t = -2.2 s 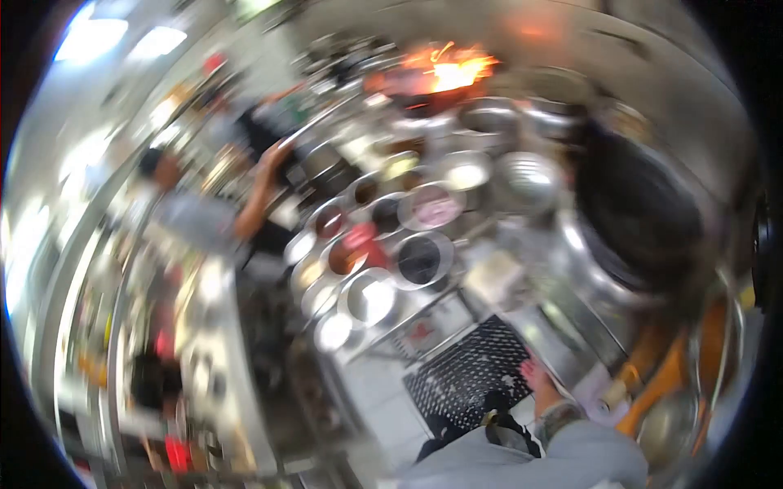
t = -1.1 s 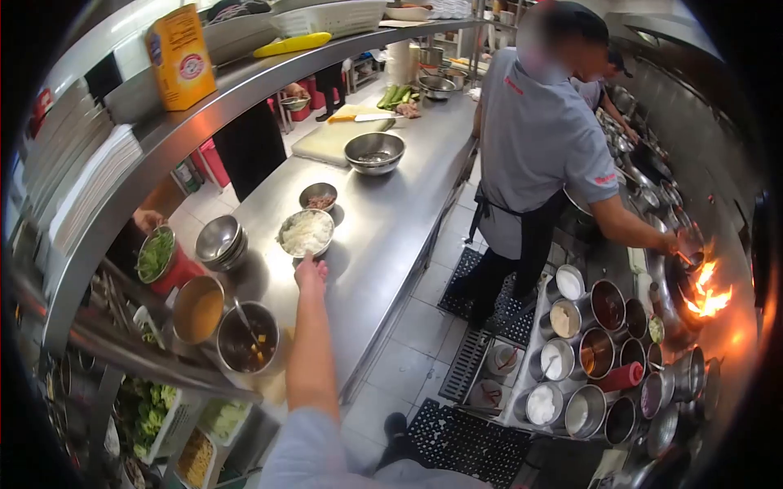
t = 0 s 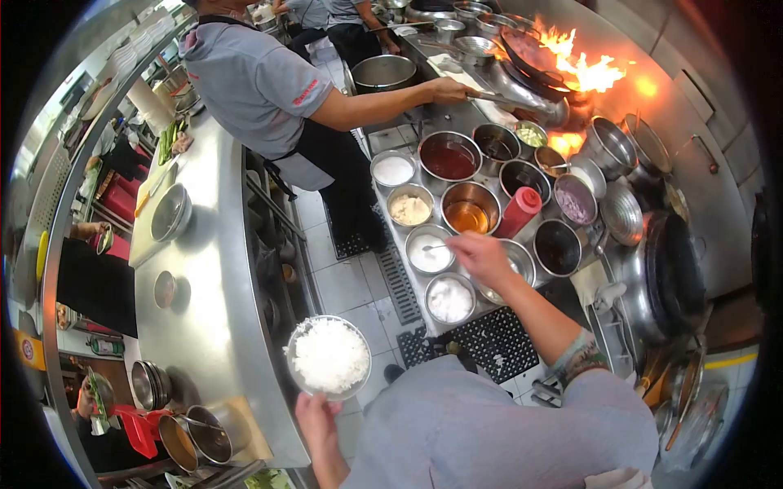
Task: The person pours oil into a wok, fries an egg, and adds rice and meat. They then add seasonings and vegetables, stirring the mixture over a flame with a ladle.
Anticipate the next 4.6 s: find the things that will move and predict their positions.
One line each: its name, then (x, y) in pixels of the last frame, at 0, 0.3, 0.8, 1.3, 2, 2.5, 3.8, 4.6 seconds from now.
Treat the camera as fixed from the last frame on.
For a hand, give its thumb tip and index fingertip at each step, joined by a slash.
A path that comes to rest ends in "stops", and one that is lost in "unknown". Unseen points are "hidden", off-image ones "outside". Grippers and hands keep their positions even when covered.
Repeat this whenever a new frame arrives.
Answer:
steel bowl of white rice: (328, 357) (330, 350) (335, 347) (333, 336) (343, 277) (365, 281) (373, 281) (363, 304)
small metal spoon: (437, 247) (447, 205) (409, 168) (410, 172) (432, 178) (421, 205) (449, 239) (445, 250)
left hand: (322, 394)/(319, 387) (321, 391)/(319, 385) (326, 396)/(322, 390) (325, 386)/(321, 379) (332, 314)/(333, 311) (349, 319)/(346, 324) (357, 313)/(354, 319) (348, 330)/(345, 336)
right hand: (455, 253)/(450, 245) (475, 211)/(476, 208) (428, 160)/(429, 162) (434, 165)/(435, 165) (463, 165)/(459, 168) (441, 198)/(444, 199) (473, 233)/(474, 234) (482, 249)/(478, 251)

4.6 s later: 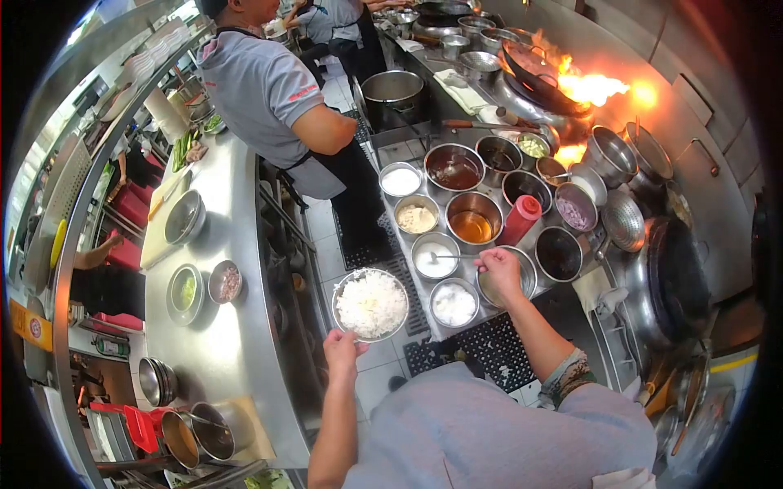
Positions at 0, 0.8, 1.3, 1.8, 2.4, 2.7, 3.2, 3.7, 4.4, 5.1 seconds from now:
steel bowl of white rice: (369, 304) (432, 293) (630, 272) (675, 264) (651, 228) (623, 220) stops
bamboo wok brush: hidden hidden (653, 380) (653, 380) (653, 380) (653, 380) (653, 376) (734, 319) (672, 266) (723, 312)
left hand: (354, 332)/(351, 337) (408, 312)/(401, 320) (607, 275)/(605, 276) (663, 261)/(662, 260) (638, 224)/(637, 224) (615, 226)/(612, 223) (681, 315)/(682, 307) (677, 318)/(675, 313) (676, 321)/(678, 312) (669, 321)/(673, 311)
right hand: (484, 254)/(481, 256) (454, 314)/(459, 291) (558, 480)/(532, 453) (662, 368)/(664, 351) (667, 312)/(645, 302) (653, 345)/(644, 338) (638, 393)/(648, 398) (730, 333)/(729, 329) (682, 295)/(683, 284) (712, 329)/(719, 321)

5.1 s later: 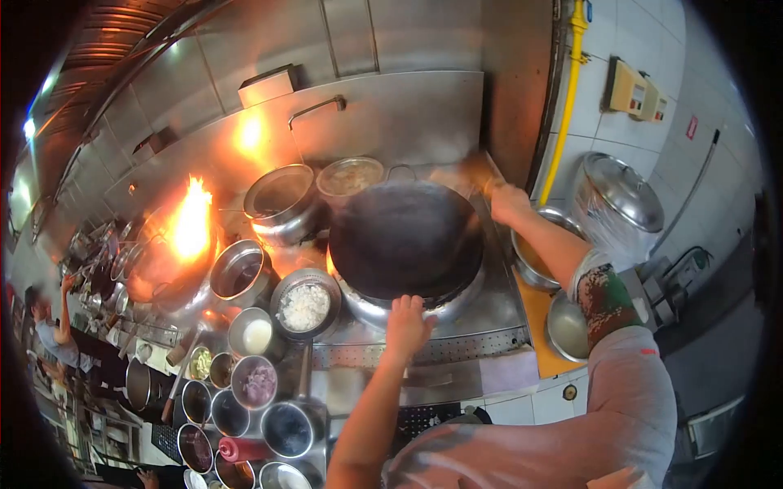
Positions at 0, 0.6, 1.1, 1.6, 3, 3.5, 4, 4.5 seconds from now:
bamboo wok brush: (483, 177) (511, 221) (501, 319) (505, 326) stops
left hand: (432, 316)/(422, 306) (432, 309)/(424, 306) (427, 309)/(420, 306) (431, 380)/(416, 362) outside unknown
right hand: (493, 213)/(490, 192) (530, 263)/(542, 243) (503, 355)/(519, 334) (462, 401)/(455, 389) outside unknown

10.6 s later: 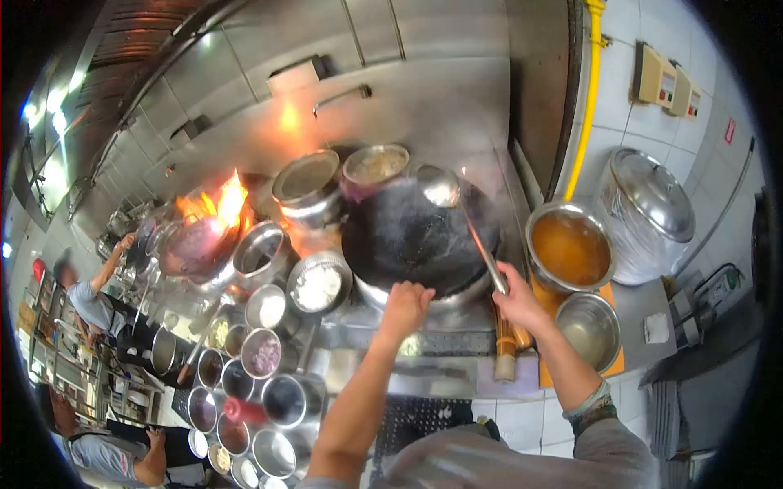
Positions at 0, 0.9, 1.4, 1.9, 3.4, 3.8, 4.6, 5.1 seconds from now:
long steel ladle with wooden handle: (477, 242) (598, 297) (469, 268) (472, 257) (470, 267) (443, 307) (284, 480) outside
left hand: (432, 292)/(424, 295) (377, 434)/(367, 416) outside outside outside outside unknown
right hand: (497, 295)/(497, 266) (609, 357)/(616, 323) (497, 316)/(494, 283) (489, 294)/(487, 278) (490, 312)/(488, 280) (441, 310)/(441, 334) unknown

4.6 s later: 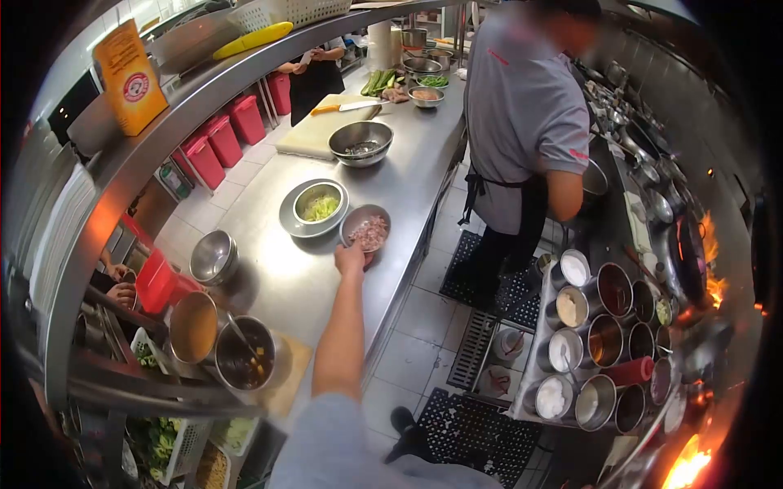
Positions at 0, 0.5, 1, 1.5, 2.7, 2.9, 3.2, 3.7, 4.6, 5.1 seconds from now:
long steel ladle with wooden handle: (615, 456) (550, 360) (301, 266) (272, 261) (332, 78) (330, 78) (330, 77) (326, 136) (232, 264) (219, 301)
small steel bowl of chopped meat: (344, 223) (310, 199) (316, 252) (319, 287) (322, 286) (322, 286) (322, 287) (319, 285) (314, 298) (313, 300)
white round plate: (312, 209) (314, 210) (320, 269) (323, 287) (325, 289) (325, 289) (325, 289) (323, 288) (316, 298) (316, 298)
small steel bowl of green vegetables: (318, 203) (318, 203) (319, 256) (320, 284) (323, 282) (324, 282) (323, 283) (321, 282) hidden hidden

